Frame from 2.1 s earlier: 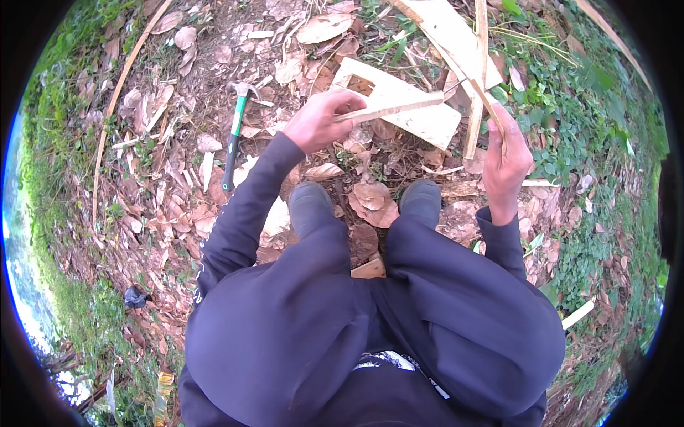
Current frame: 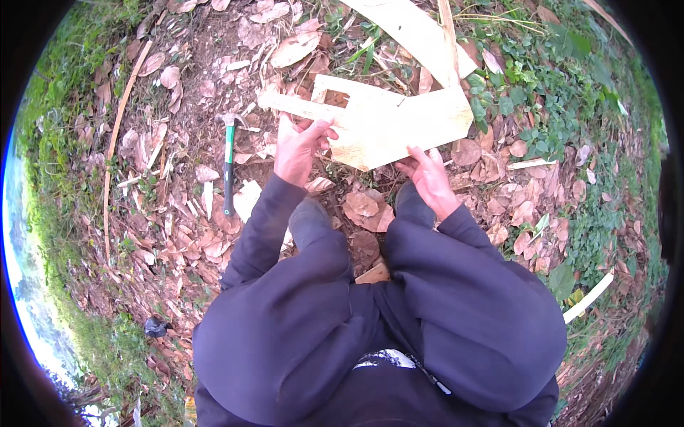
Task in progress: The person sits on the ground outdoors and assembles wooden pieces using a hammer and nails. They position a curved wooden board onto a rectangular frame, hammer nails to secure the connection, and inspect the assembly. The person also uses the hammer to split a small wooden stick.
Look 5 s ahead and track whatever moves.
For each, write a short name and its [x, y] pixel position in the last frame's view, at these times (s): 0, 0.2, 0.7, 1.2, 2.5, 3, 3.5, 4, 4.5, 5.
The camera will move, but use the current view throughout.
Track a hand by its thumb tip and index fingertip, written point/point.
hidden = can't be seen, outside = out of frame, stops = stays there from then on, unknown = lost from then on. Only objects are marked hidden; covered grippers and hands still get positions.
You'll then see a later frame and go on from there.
wide pale board with angled corners: [401, 126] [393, 129] [402, 125] [415, 126] [373, 61] [381, 86] [382, 88] [385, 91] [385, 95] [380, 84]
short flat wooden stick: [312, 111] [302, 108] [323, 137] [372, 142] [396, 124] [390, 127] [387, 127] [384, 128] [379, 129] [379, 129]
left hand: [327, 123]/[305, 102] [308, 120]/[302, 93] [322, 143]/[344, 128] [356, 152]/[372, 133] [367, 128]/[370, 112] [361, 126]/[363, 117] [358, 131]/[360, 121] [356, 131]/[363, 121] [312, 110]/[296, 115] [314, 96]/[315, 85]
right hand: [412, 147]/[412, 136] [420, 156]/[411, 155] [443, 154]/[443, 159] [423, 126]/[417, 102] [446, 105]/[437, 84] [429, 118]/[423, 106] [427, 125]/[425, 120] [427, 131]/[425, 127] [421, 134]/[419, 134] [432, 169]/[437, 157]

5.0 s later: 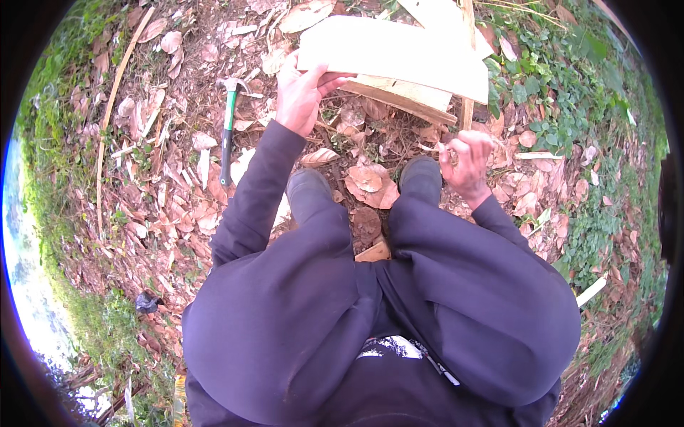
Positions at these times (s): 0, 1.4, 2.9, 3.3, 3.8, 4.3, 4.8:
right hand: [442, 146]/[448, 135] [473, 86]/[467, 80] [477, 90]/[471, 78] [478, 88]/[473, 77] stops

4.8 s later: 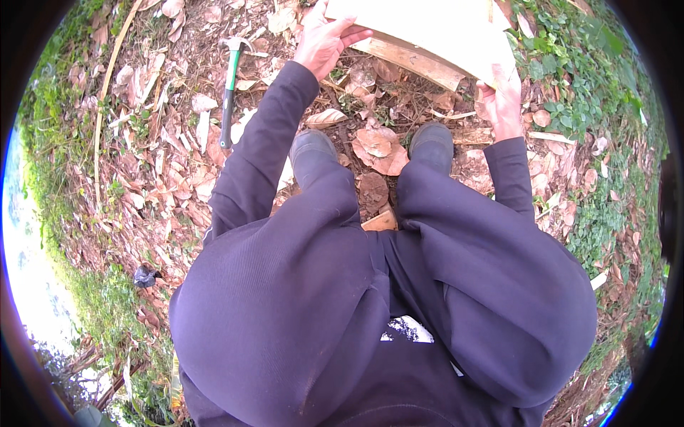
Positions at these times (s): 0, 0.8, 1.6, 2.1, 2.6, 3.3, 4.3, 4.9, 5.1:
green-handled claw hammer: [230, 89] [230, 89] [211, 88] [245, 72] [347, 80] [356, 92] [365, 89] [374, 87] [375, 85]
left hand: [352, 14]/outside [296, 23]/[291, 21] [226, 87]/[218, 94] [251, 77]/[248, 76] [345, 94]/[337, 85] [356, 103]/[350, 88] [366, 98]/[356, 92] stops

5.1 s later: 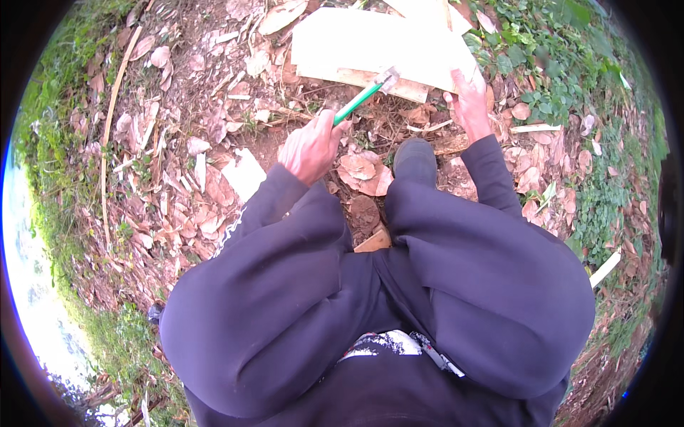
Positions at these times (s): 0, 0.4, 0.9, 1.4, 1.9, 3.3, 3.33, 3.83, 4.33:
green-handled claw hammer: [344, 112] [341, 114] [343, 107] [336, 118] [328, 108] [265, 111] stops
wide pale board with angled corners: [383, 45] [384, 42] [383, 45] [381, 41] [385, 44] [386, 49] [385, 50] [399, 91] [400, 111]
short flat wooden stick: [381, 83] [381, 83] [381, 83] [381, 83] [381, 83] [375, 80] [374, 81] [394, 127] [389, 145]
left hand: [341, 124]/[332, 121] [344, 124]/[336, 117] [344, 117]/[332, 118] [345, 118]/[335, 116] [331, 116]/[321, 121] [342, 67]/[332, 49] [340, 68]/[331, 49] [347, 120]/[347, 97] [348, 140]/[351, 120]
right hand: [455, 64]/[455, 54] [457, 64]/[456, 53] [457, 60]/[458, 49] [453, 62]/[453, 53] [450, 64]/[453, 53] [444, 87]/[444, 78] [443, 90]/[444, 81] [460, 131]/[459, 116] [463, 144]/[459, 132]

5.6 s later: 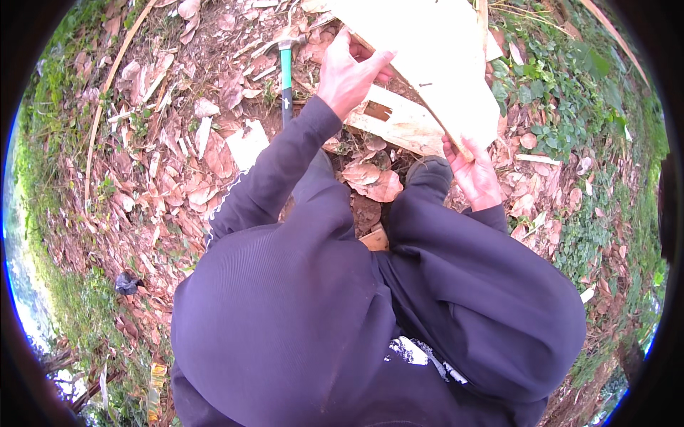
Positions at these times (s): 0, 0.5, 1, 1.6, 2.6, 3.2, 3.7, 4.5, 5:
wide pale board with angled corners: [433, 53] [446, 85] [469, 139] [483, 122] [387, 115] [375, 111] [367, 113] stops
short flat wooden stick: [390, 70] [410, 83] [449, 140] [478, 111] hidden hidden hidden hidden [395, 92]
left hand: [391, 54]/[379, 44] [424, 70]/[413, 60] [469, 117]/[450, 94] [433, 152]/[429, 118] [367, 95]/[360, 84] [354, 78]/[348, 63] [278, 83]/[270, 71] [353, 90]/[346, 59] [337, 74]/[327, 77]
right hand: [466, 136]/[460, 125] [513, 134]/[485, 114] [478, 144]/[465, 119] [507, 130]/[479, 106] [412, 98]/[421, 93] [411, 91]/[423, 103] [408, 100]/[422, 102] [407, 103]/[421, 102] [417, 121]/[430, 112]

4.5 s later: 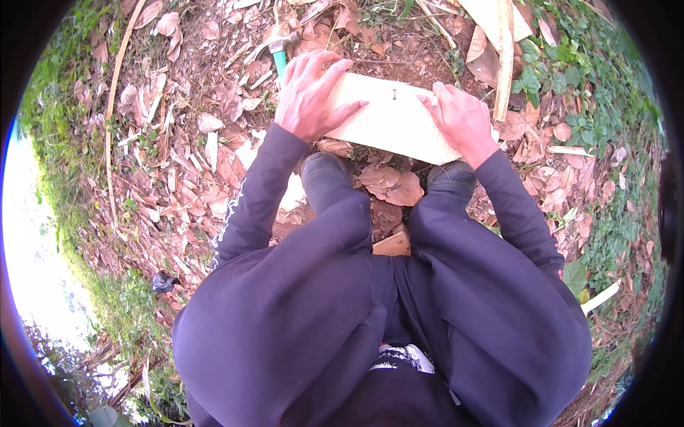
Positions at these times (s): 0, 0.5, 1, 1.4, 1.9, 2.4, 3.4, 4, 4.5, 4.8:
green-handled claw hammer: [282, 69] [282, 69] [282, 69] [282, 69] [284, 91] [249, 92] [344, 98] [331, 101] [351, 99] [334, 76]
wide pale board with angled corners: [379, 115] [377, 118] [376, 117] [381, 108] [377, 104] [378, 104] [380, 105] [378, 102] [378, 104] [385, 85]
left hand: [358, 93]/[344, 58] [334, 80]/[326, 81] [332, 87]/[331, 78] [330, 79]/[324, 75] [294, 96]/[281, 97] [258, 92]/[249, 87] [329, 107]/[334, 88] [323, 116]/[320, 95] [340, 108]/[342, 87] [331, 87]/[326, 67]
right hand: [424, 99]/[440, 95] [433, 126]/[450, 112] [429, 127]/[445, 110] [427, 87]/[440, 86] [424, 77]/[434, 86] [425, 78]/[434, 89] [423, 76]/[436, 85] [422, 74]/[434, 89] [421, 74]/[428, 81] [424, 57]/[440, 73]

